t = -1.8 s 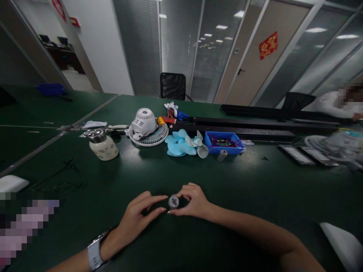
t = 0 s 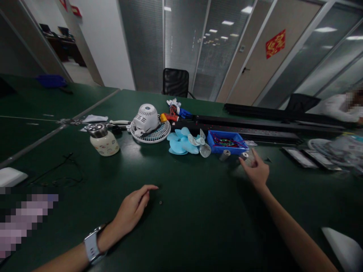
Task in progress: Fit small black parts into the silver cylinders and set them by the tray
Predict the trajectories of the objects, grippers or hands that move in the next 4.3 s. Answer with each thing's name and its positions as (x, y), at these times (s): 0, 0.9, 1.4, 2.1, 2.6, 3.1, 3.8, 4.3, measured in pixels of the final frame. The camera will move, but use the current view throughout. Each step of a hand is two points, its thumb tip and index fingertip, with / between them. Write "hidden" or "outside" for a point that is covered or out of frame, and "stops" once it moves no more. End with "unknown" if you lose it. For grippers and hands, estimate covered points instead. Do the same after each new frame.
silver metal cylinder: (225, 156) (225, 156) (225, 156) (226, 154) (184, 195) (169, 209) (228, 155) (228, 156)
small black part: (161, 202) (215, 161) (247, 153) hidden hidden hidden hidden hidden
small black part: hidden hidden hidden hidden (184, 195) (161, 199) (158, 203) (159, 208)
left hand: (148, 194)/(155, 190) (145, 201)/(146, 213) (146, 202)/(146, 213) (145, 202)/(147, 212) (158, 204)/(165, 197) (154, 203)/(154, 198) (155, 204)/(157, 189) (151, 197)/(151, 182)
right hand: (240, 158)/(249, 153) (217, 163)/(215, 160) (248, 151)/(249, 152) (222, 156)/(228, 154) (183, 204)/(184, 191) (166, 224)/(169, 207) (226, 156)/(233, 154) (163, 217)/(158, 203)

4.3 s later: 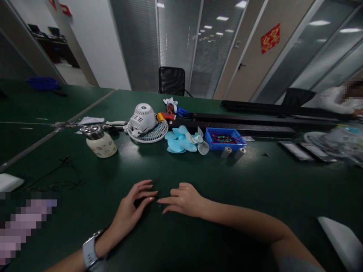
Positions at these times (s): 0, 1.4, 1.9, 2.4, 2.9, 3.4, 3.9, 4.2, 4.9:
silver metal cylinder: (240, 153) (240, 153) (226, 170) (163, 205) (175, 202) (242, 156) stops
small black part: hidden hidden (227, 169) (165, 203) (158, 200) (158, 200) (158, 200) (156, 201) (246, 148)
left hand: (151, 197)/(150, 182) (149, 190)/(147, 182) (152, 195)/(150, 186) (158, 209)/(161, 196) (154, 203)/(151, 189) (155, 203)/(152, 186) (144, 187)/(143, 182) (144, 188)/(144, 185) (147, 189)/(146, 186)
right hand: (163, 215)/(158, 202) (239, 149)/(248, 146) (222, 174)/(226, 170) (163, 215)/(165, 201) (174, 213)/(175, 198) (238, 156)/(244, 157) (204, 182)/(203, 166) (158, 207)/(155, 198) (249, 149)/(251, 148)

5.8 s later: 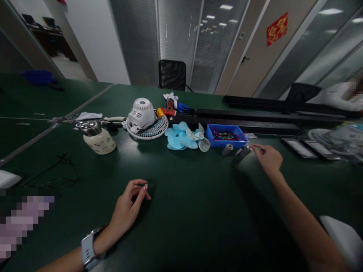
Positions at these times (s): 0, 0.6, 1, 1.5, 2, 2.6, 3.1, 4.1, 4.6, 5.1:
silver metal cylinder: (227, 150) (227, 150) (227, 150) (227, 150) (227, 150) (228, 149) (182, 190) (197, 179) (225, 152) (225, 152)
small black part: hidden hidden hidden hidden hidden hidden (181, 188) (161, 201) (161, 201) (157, 204)
left hand: (147, 187)/(146, 183) (148, 188)/(146, 183) (148, 188)/(146, 184) (148, 189)/(146, 184) (148, 188)/(146, 184) (149, 188)/(147, 183) (174, 198)/(173, 183) (158, 192)/(160, 182) (152, 188)/(157, 187) (147, 189)/(150, 196)
right hand: (253, 147)/(254, 146) (254, 148)/(254, 146) (255, 146)/(253, 144) (254, 147)/(252, 146) (252, 147)/(250, 146) (223, 150)/(226, 154) (179, 199)/(183, 193) (192, 186)/(198, 181) (220, 155)/(227, 149) (159, 209)/(157, 199)

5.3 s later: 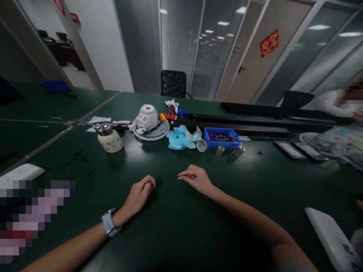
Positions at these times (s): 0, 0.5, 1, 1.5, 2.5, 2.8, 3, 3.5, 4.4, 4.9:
silver metal cylinder: (239, 152) (239, 152) (239, 152) (238, 156) (180, 183) (196, 177) (225, 160) (237, 151) stops
small black part: hidden hidden hidden hidden (165, 187) (163, 189) (161, 190) (161, 190) (238, 147) (240, 148)
small black part: (178, 177) (222, 146) hidden hidden hidden hidden hidden hidden hidden hidden
left hand: (152, 181)/(154, 187) (152, 184)/(156, 191) (153, 184)/(156, 191) (154, 185)/(158, 191) (163, 186)/(162, 178) (160, 189)/(160, 174) (157, 183)/(159, 176) (150, 177)/(154, 179) (151, 180)/(155, 182) (151, 180)/(155, 182)
right hand: (181, 178)/(180, 174) (223, 145)/(223, 146) (232, 149)/(243, 141) (233, 156)/(236, 153) (175, 192)/(178, 181) (193, 182)/(195, 174) (220, 162)/(224, 157) (210, 167)/(212, 157) (240, 148)/(238, 146) (242, 148)/(240, 146)

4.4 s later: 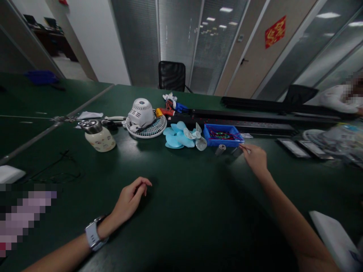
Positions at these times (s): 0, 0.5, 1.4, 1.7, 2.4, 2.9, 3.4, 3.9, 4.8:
silver metal cylinder: (220, 150) (220, 150) (222, 149) (196, 172) (183, 189) (225, 150) stops
small black part: hidden hidden hidden (197, 172) (161, 192) (159, 191) (159, 191) (219, 142) (226, 145)
left hand: (145, 183)/(150, 185) (146, 183)/(150, 185) (148, 185)/(152, 186) (166, 194)/(169, 183) (157, 193)/(158, 176) (158, 192)/(157, 174) (151, 182)/(152, 175) stops
right hand: (243, 147)/(240, 144) (245, 147)/(242, 144) (217, 151)/(222, 142) (194, 179)/(193, 165) (180, 197)/(178, 183) (218, 153)/(231, 142) (160, 196)/(160, 186) (218, 146)/(217, 145) (229, 146)/(228, 145)

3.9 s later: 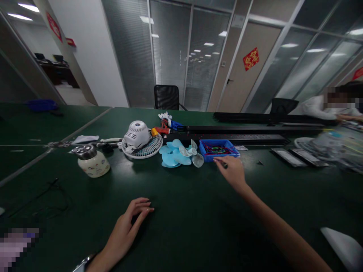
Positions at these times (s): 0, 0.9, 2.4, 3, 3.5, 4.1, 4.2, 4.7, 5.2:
silver metal cylinder: hidden hidden (171, 216) (171, 217) (223, 177) (232, 167) stops
small black part: hidden hidden (172, 213) (160, 218) (156, 220) (156, 220) (156, 220) (177, 197) (238, 159)
small black part: (214, 159) (223, 160) hidden hidden hidden hidden hidden hidden hidden
left hand: (146, 210)/(148, 201) (147, 211)/(149, 202) (171, 220)/(171, 203) (158, 222)/(157, 199) (150, 209)/(154, 204) (145, 208)/(150, 219) (144, 208)/(143, 227) (146, 207)/(147, 218) (148, 208)/(144, 223)
right hand: (214, 163)/(213, 161) (225, 161)/(224, 159) (171, 226)/(166, 200) (166, 230)/(164, 203) (218, 182)/(221, 169) (222, 178)/(230, 164) (202, 196)/(199, 184) (183, 199)/(180, 195) (239, 159)/(240, 158)

